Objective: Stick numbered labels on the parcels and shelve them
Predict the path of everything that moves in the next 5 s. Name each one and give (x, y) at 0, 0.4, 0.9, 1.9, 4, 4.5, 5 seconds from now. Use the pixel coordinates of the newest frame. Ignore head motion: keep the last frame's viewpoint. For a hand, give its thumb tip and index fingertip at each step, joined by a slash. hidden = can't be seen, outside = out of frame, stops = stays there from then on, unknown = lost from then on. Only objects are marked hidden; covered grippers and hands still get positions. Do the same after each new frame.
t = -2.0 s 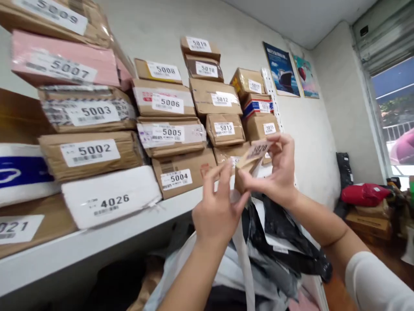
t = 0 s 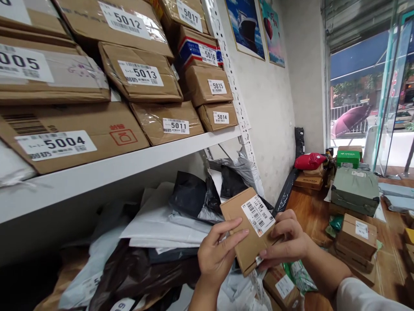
small flat cardboard box (5020): (250, 229) (254, 218) (258, 214) (258, 222) outside outside hidden
strip of numbered labels: (257, 289) (257, 264) (261, 263) (260, 269) hidden hidden outside
left hand: (235, 236)/(247, 233) (243, 221)/(250, 216) (257, 222)/(255, 214) (242, 232)/(254, 222) unknown
right hand: (257, 273)/(257, 254) (272, 237)/(265, 216) (268, 212)/(262, 195) (262, 257)/(268, 262) outside outside outside

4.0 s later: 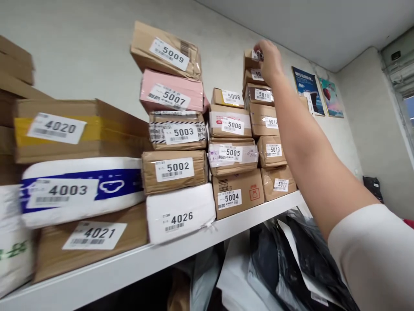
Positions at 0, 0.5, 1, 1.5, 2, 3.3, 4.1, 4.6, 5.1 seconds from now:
large white mailer (5012): (236, 272) (236, 272) (236, 272) (236, 272) (236, 272) (254, 286) (252, 282) (254, 282) (257, 282)
light grey mailer (5013): (291, 293) (291, 293) (291, 293) (291, 293) (291, 293) (291, 293) (286, 256) (284, 255) (281, 260)
dark navy mailer (5014): (272, 244) (272, 244) (272, 244) (272, 244) (272, 244) (272, 244) (288, 232) (286, 238) (284, 238)
small grey mailer (5015): hidden hidden hidden hidden hidden (313, 310) (324, 289) (318, 271) (318, 272)
black mailer (5018): hidden hidden hidden hidden hidden (319, 293) (327, 278) (319, 258) (318, 258)
small white mailer (5019): (306, 247) (306, 247) (306, 247) (306, 247) (306, 247) (306, 247) (319, 249) (315, 239) (315, 239)
crinkled black mailer (5020): (322, 250) (322, 250) (322, 250) (322, 250) (322, 250) (322, 250) (331, 252) (327, 245) (327, 245)
right hand: (260, 63)/(261, 58) (264, 72)/(261, 76) outside outside outside outside (314, 274)/(308, 276) (316, 276)/(312, 284) (316, 278)/(309, 284)

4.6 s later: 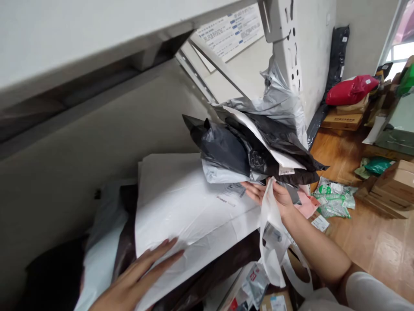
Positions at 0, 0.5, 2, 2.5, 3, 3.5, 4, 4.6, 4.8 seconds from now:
strip of numbered labels: (273, 233) (274, 235) (321, 262) (314, 272) (306, 285) (194, 309) (204, 308) (252, 278) (250, 262)
large white mailer (5012): (188, 214) (189, 216) (168, 224) stops
light grey mailer (5013): (221, 174) (222, 177) (237, 188) (237, 188) (237, 188) (237, 188) (237, 188) (224, 187) (226, 181)
dark navy mailer (5014): (223, 149) (222, 149) (218, 160) stops
small grey mailer (5015): (272, 173) (271, 173) (276, 195) stops
black mailer (5018): (272, 160) (271, 160) (269, 173) stops
crinkled black mailer (5020): (285, 140) (284, 140) (286, 149) stops
right hand: (268, 179)/(264, 185) (269, 182)/(262, 187) (332, 236)/(336, 240) unknown

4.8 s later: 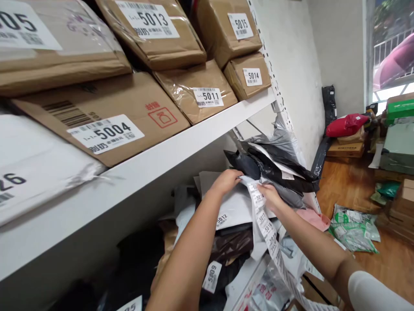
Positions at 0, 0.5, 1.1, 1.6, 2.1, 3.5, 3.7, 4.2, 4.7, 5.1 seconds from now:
strip of numbered labels: (265, 226) (266, 232) (269, 237) (274, 225) (262, 220) (299, 218) (293, 215) (276, 209) (277, 207) (285, 212)
light grey mailer (5013): (249, 182) (246, 203) (264, 201) (257, 191) stops
dark navy mailer (5014): (245, 164) (245, 164) (245, 164) (240, 171) (233, 172) (236, 171) stops
small grey mailer (5015): (285, 193) (285, 193) (285, 193) (285, 193) (285, 193) (279, 180) (273, 181) (288, 184) (290, 186) (283, 183)
left hand: (240, 181)/(244, 182) (244, 196)/(242, 206) (246, 202)/(247, 203) (237, 187)/(241, 190) (246, 185)/(241, 191) (267, 172)/(269, 166) (260, 174)/(263, 178) (270, 181)/(266, 186) (265, 182)/(264, 181) (264, 181)/(259, 174)
right hand: (253, 186)/(254, 188) (245, 198)/(255, 204) (252, 208)/(258, 213) (261, 202)/(260, 204) (245, 186)/(254, 196) (291, 200)/(290, 202) (284, 195)/(285, 199) (268, 183)/(269, 190) (269, 186)/(277, 195) (277, 196)/(275, 202)

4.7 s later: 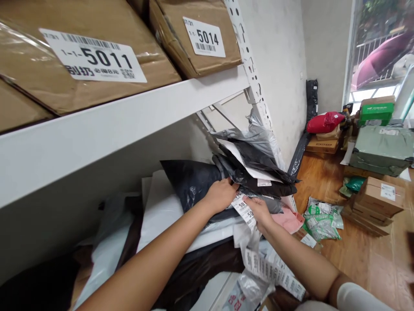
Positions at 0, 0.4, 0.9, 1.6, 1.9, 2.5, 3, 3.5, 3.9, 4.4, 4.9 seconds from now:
strip of numbered labels: (250, 225) (259, 233) (262, 220) (259, 223) (265, 230) (261, 211) (260, 216) (275, 223) (290, 199) (296, 191) (298, 178)
black mailer (5018): (256, 181) (256, 181) (256, 181) (256, 181) (256, 181) (242, 164) (236, 168) (237, 173) (252, 178) stops
small white mailer (5019): (245, 162) (245, 162) (245, 162) (245, 162) (245, 162) (245, 162) (245, 162) (245, 162) (252, 154) (250, 148) (246, 148)
crinkled black mailer (5020): (261, 160) (261, 160) (261, 160) (261, 160) (261, 160) (261, 160) (261, 160) (261, 160) (262, 151) (264, 147) (267, 143)
left hand: (237, 192)/(237, 190) (236, 191)/(231, 182) (237, 199)/(243, 199) (238, 187)/(239, 186) (239, 188)/(235, 184) (251, 179)/(253, 182) (243, 185)/(243, 185) (244, 185)/(242, 182) (244, 199)/(250, 189) (245, 209)/(249, 188) (247, 209)/(245, 195)
right hand: (240, 200)/(250, 209) (250, 214)/(248, 218) (251, 199)/(251, 197) (246, 194)/(256, 202) (257, 208)/(268, 218) (251, 189)/(252, 195) (247, 194)/(254, 203) (268, 203)/(271, 212) (283, 171)/(279, 170) (288, 163)/(277, 164) (289, 158)/(280, 162)

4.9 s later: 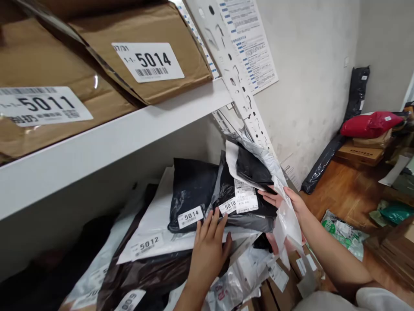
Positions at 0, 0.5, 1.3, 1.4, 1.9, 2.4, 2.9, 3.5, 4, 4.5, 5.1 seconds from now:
strip of numbered labels: (286, 216) (288, 220) (265, 219) (258, 231) (246, 241) (248, 233) (262, 238) (251, 224) (277, 219) (261, 209) (258, 208)
small white mailer (5019): (234, 167) (234, 168) (227, 176) (226, 175) (227, 178) (232, 181) (224, 169) stops
crinkled black mailer (5020): (254, 168) (254, 170) (255, 189) (255, 189) (255, 189) (255, 189) (248, 188) (257, 182) (256, 174) (249, 167) (238, 169)
left hand: (225, 230)/(228, 215) (225, 200)/(220, 180) (237, 198)/(242, 192) (237, 191)/(244, 179) (236, 193)/(238, 190) (236, 195)/(240, 188) (232, 201)/(232, 206) (240, 186)/(239, 189) (250, 176)/(242, 165) (243, 182)/(240, 177) (236, 198)/(238, 201)
right hand: (281, 187)/(272, 188) (280, 190)/(271, 190) (260, 201)/(258, 198) (248, 209)/(248, 203) (232, 205)/(241, 210) (250, 222)/(256, 232) (253, 210)/(256, 205) (242, 196)/(249, 202) (271, 207)/(269, 215) (257, 202)/(255, 203) (249, 191)/(250, 190)

